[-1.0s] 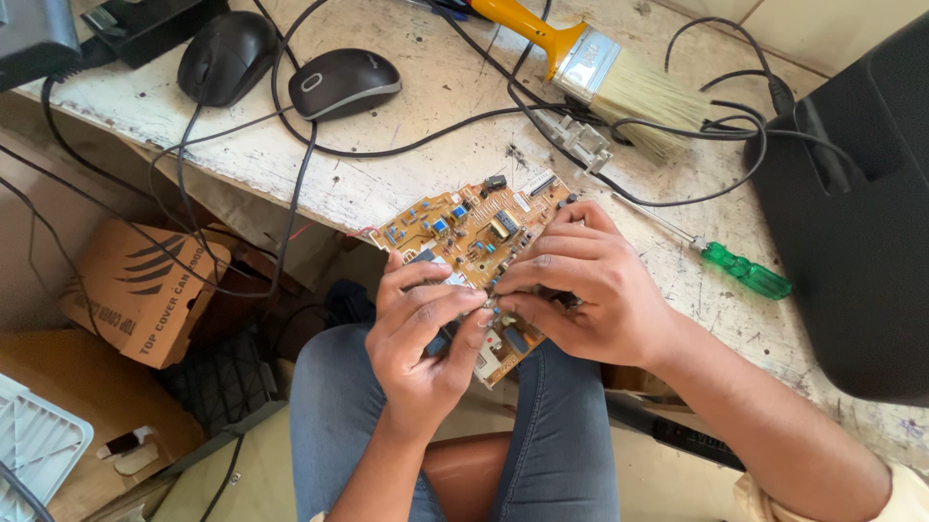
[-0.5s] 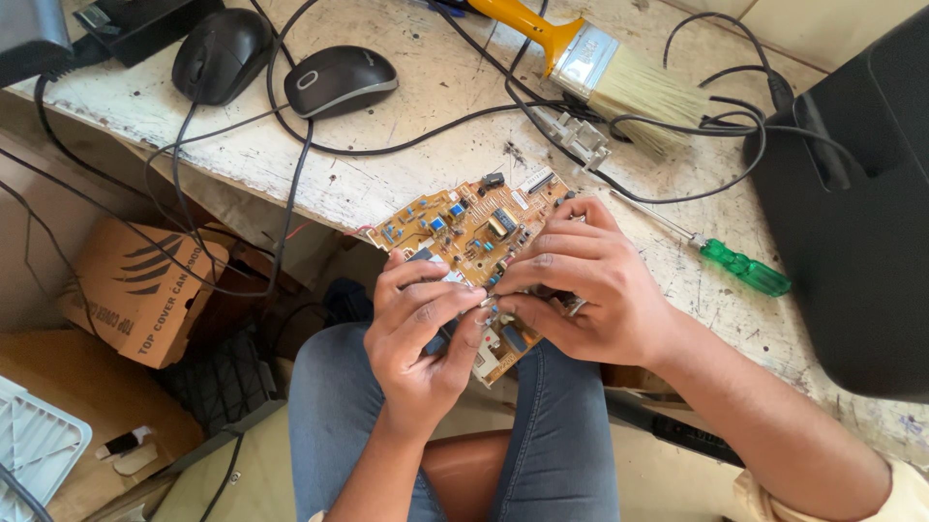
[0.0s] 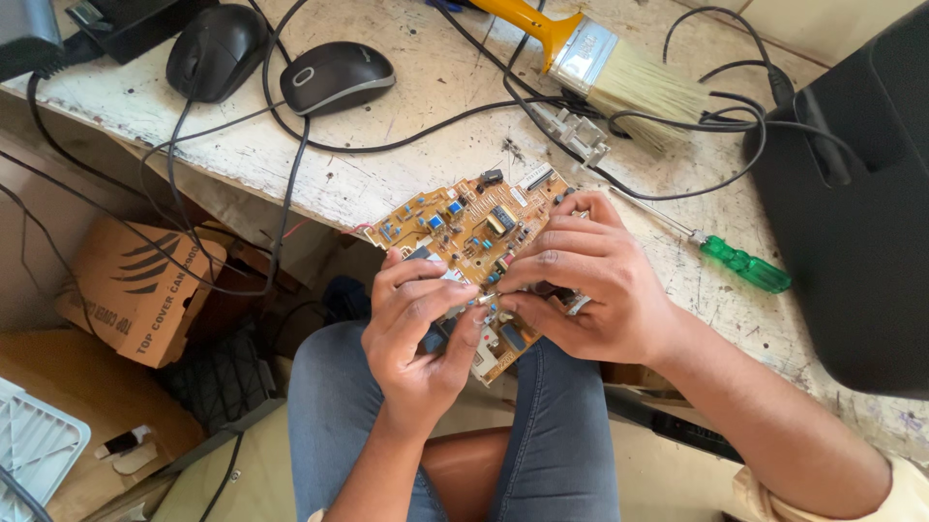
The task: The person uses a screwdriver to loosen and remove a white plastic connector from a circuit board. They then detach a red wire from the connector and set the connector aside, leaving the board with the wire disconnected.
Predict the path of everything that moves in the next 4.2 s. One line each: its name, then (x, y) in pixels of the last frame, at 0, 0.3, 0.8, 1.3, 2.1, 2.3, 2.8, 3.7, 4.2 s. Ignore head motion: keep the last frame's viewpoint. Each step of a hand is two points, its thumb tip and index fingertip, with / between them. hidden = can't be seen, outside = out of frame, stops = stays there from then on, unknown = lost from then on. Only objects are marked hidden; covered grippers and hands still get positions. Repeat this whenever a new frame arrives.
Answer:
brown circuit board: (493, 265) (494, 265) (492, 269) (497, 271) (518, 252) (519, 249) (505, 251) stops
left hand: (483, 306)/(470, 294) (484, 306)/(473, 297) (478, 303)/(467, 297) (482, 307)/(476, 297) (405, 318)/(428, 256) (462, 328)/(453, 259) (460, 341)/(473, 264) (444, 338)/(472, 262) (449, 344)/(477, 261)
right hand: (509, 303)/(509, 289) (511, 303)/(511, 289) (501, 310)/(500, 290) (508, 313)/(507, 293) (504, 288)/(510, 267) (506, 284)/(512, 265) (507, 276)/(515, 258) (509, 283)/(515, 265) (507, 286)/(512, 267)

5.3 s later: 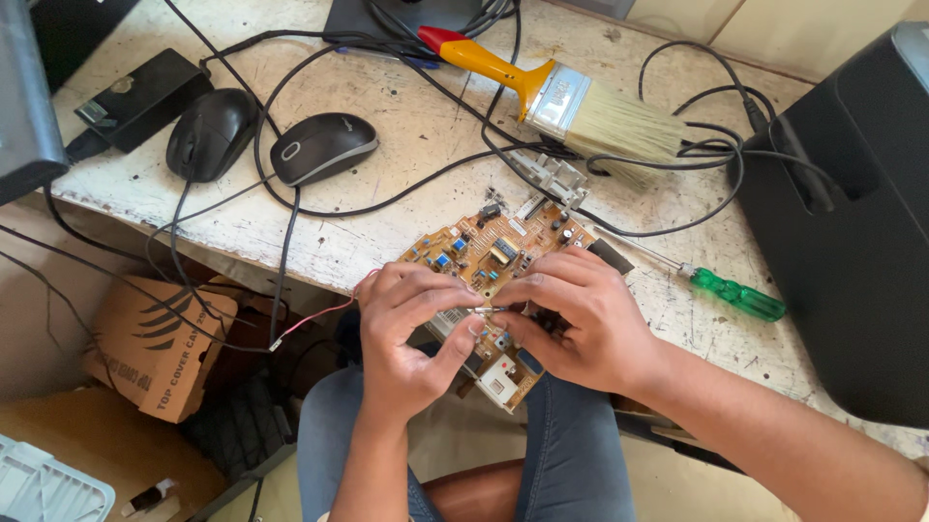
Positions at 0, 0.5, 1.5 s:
right hand: (500, 322)/(501, 303) (502, 323)/(503, 300) (578, 503)/(540, 466)

